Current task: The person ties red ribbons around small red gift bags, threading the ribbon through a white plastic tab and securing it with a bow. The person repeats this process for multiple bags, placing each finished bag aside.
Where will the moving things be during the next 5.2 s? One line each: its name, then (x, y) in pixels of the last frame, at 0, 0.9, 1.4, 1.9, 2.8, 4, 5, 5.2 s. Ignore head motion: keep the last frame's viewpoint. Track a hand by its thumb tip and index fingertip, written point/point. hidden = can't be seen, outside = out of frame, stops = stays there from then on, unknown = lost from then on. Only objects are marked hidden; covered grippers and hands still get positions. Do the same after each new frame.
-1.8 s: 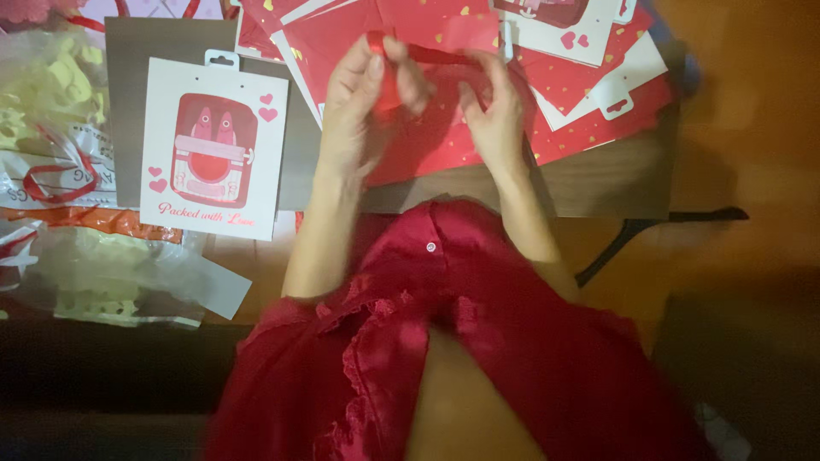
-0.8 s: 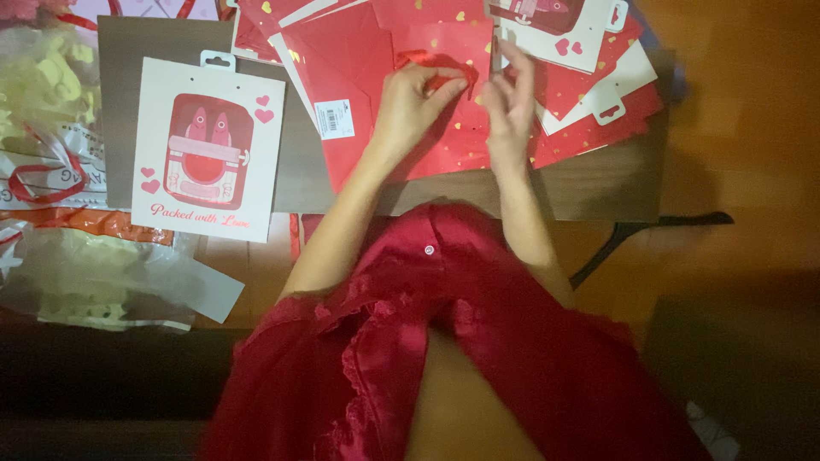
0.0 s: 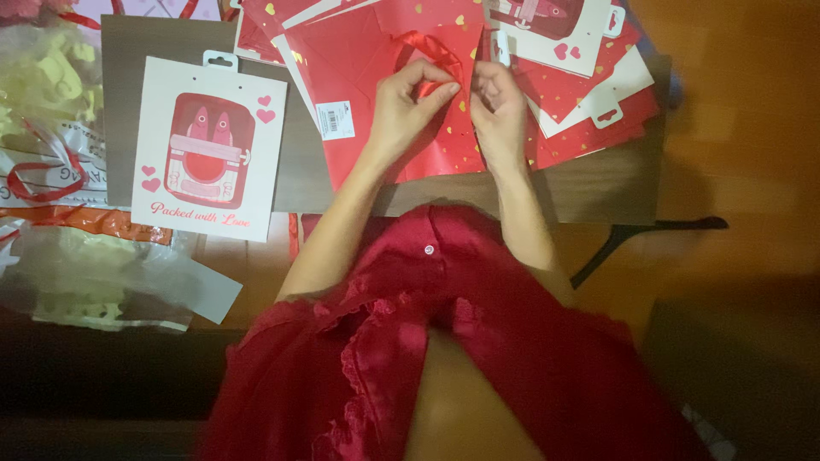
red gift bag with gold hearts: (387, 90) (395, 97) (405, 99) (472, 47) (389, 68) stops
red satin ribbon: (427, 49) (430, 39) (413, 42) (422, 59) hidden (425, 162) stops
white satin ribbon: hidden hidden hidden hidden (477, 59) (463, 71) (463, 61) (463, 62)
left hand: (453, 87)/(448, 84) (453, 92)/(449, 75) (438, 77)/(442, 64) (424, 98)/(435, 76) (479, 78)/(464, 61) (459, 72)/(468, 51) (458, 92)/(445, 90) (459, 93)/(447, 90)
right hand: (467, 89)/(467, 68) (473, 89)/(470, 84) (477, 88)/(474, 75) (502, 93)/(499, 90) (493, 103)/(487, 106) (467, 103)/(474, 76) (479, 104)/(478, 94) (479, 105)/(479, 95)

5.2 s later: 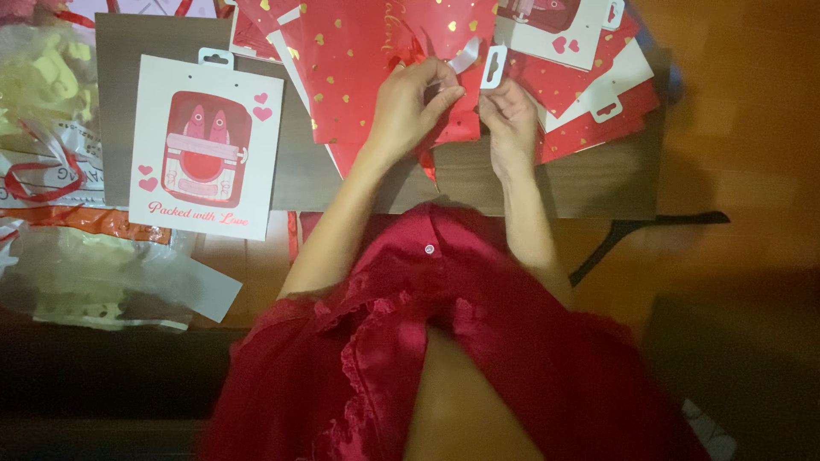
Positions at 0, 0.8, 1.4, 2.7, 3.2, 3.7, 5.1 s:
red gift bag with gold hearts: (395, 64) (397, 64) (396, 64) (391, 65) (388, 66) (386, 71) (419, 73)
white satin ribbon: (464, 56) (466, 58) (450, 126) (442, 54) (408, 143) (407, 144) (415, 160)
left hand: (460, 87)/(448, 85) (459, 91)/(454, 81) (478, 59)/(465, 20) (451, 51)/(451, 28) (446, 47)/(447, 35) (444, 50)/(446, 38) (437, 56)/(443, 42)
right hand: (480, 99)/(479, 90) (477, 97)/(475, 86) (513, 74)/(497, 58) (464, 53)/(467, 44) (462, 49)/(466, 33) (460, 52)/(463, 37) (511, 103)/(503, 89)

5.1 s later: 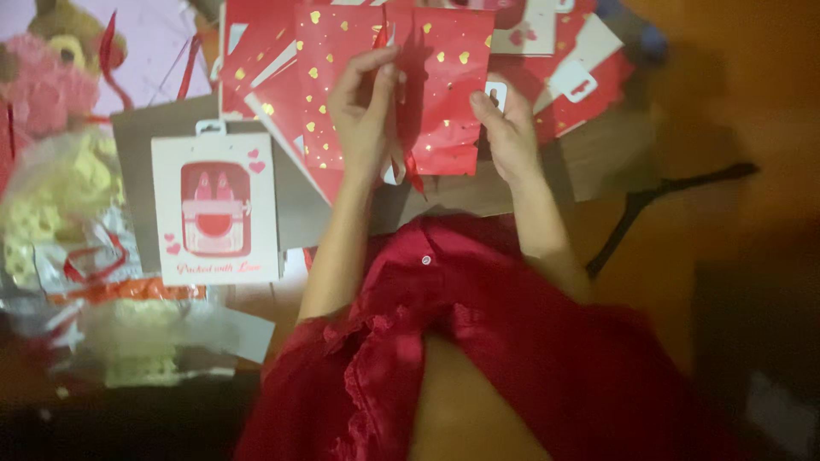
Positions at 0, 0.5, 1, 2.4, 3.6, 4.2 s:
red gift bag with gold hearts: (397, 90) (508, 72) (560, 85) (579, 63) stops
red satin ribbon: (413, 173) (518, 72) (522, 78) (366, 60) outside outside
white satin ribbon: (393, 170) (520, 78) (499, 170) (392, 82) outside outside
left hand: (389, 70)/(392, 55) (510, 99)/(519, 89) (519, 107)/(528, 96) (386, 59)/(377, 17) outside outside
right hand: (475, 95)/(466, 84) (597, 119)/(595, 104) (627, 144)/(637, 122) (401, 115)/(397, 75) outside outside

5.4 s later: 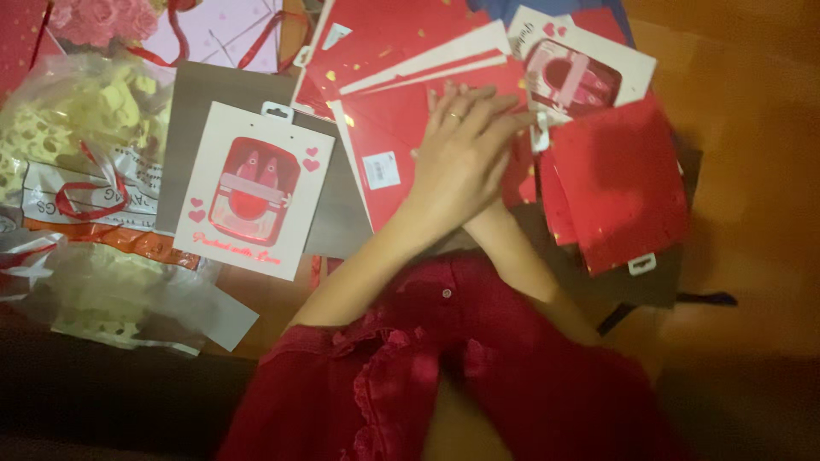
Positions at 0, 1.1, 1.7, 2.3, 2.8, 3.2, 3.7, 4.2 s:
left hand: (505, 145)/(526, 116) outside outside (561, 240)/(573, 223) (501, 171)/(505, 153) (510, 182)/(502, 178) (515, 184)/(512, 190) (512, 185)/(506, 165)

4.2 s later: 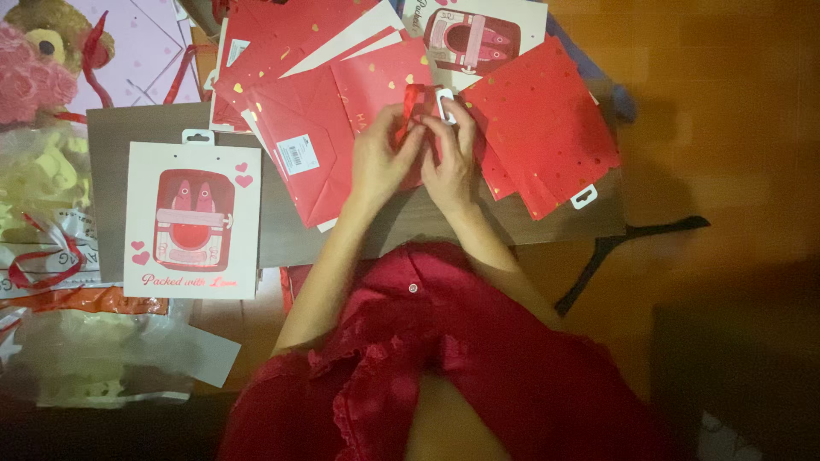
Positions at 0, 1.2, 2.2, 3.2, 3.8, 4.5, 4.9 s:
red satin ribbon: (410, 105) (392, 113) (407, 121) (384, 108) (386, 101) (391, 112) (394, 116)
left hand: (420, 127)/(411, 111) (417, 143)/(408, 139) (423, 146)/(413, 137) (394, 96)/(394, 92) (391, 99)/(395, 82) (409, 99)/(403, 93) (408, 101)/(405, 99)
right hand: (428, 142)/(430, 117) (433, 144)/(431, 131) (444, 142)/(444, 138) (421, 92)/(416, 70) (415, 96)/(413, 89) (421, 92)/(418, 89) (424, 95)/(420, 90)

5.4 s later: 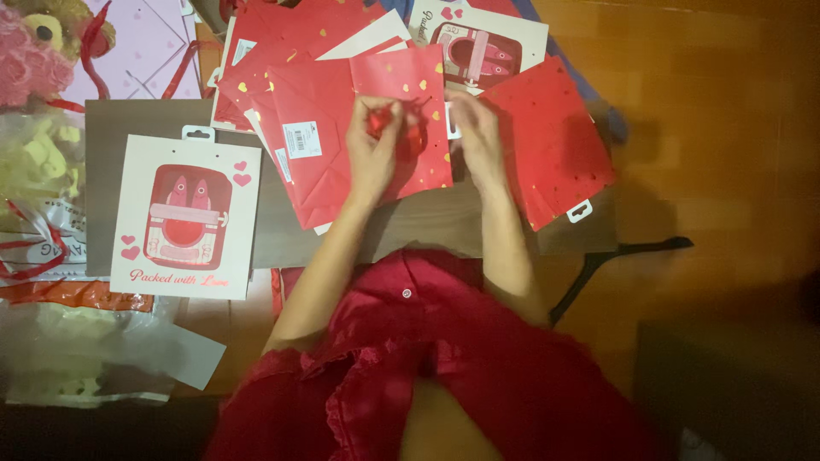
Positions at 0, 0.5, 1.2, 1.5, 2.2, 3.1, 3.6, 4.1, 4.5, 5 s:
red gift bag with gold hearts: (359, 132) (409, 99) (356, 115) (359, 120) (361, 116) (353, 123) stops
red satin ribbon: (382, 120) (337, 88) hidden hidden hidden (377, 119) (370, 117) (351, 119) stops
red satin ribbon: hidden hidden (391, 94) (398, 103) (446, 135) (422, 186) (429, 172) (410, 183) (413, 185) (418, 190)
left hand: (396, 106)/(395, 107) (357, 80)/(350, 38) (426, 126)/(418, 105) (419, 123)/(419, 134) (428, 139)/(440, 148) (419, 120)/(421, 93) (420, 122)/(417, 118) (406, 118)/(404, 113) (409, 122)/(408, 110) (412, 126)/(415, 113)
right hand: (455, 104)/(441, 98) (487, 129)/(483, 119) (455, 142)/(448, 146) (447, 129)/(442, 134) (443, 138)/(441, 119) (437, 142)/(434, 124) (459, 127)/(443, 105) (427, 134)/(424, 111) (423, 131)/(427, 116) (433, 129)/(434, 121)

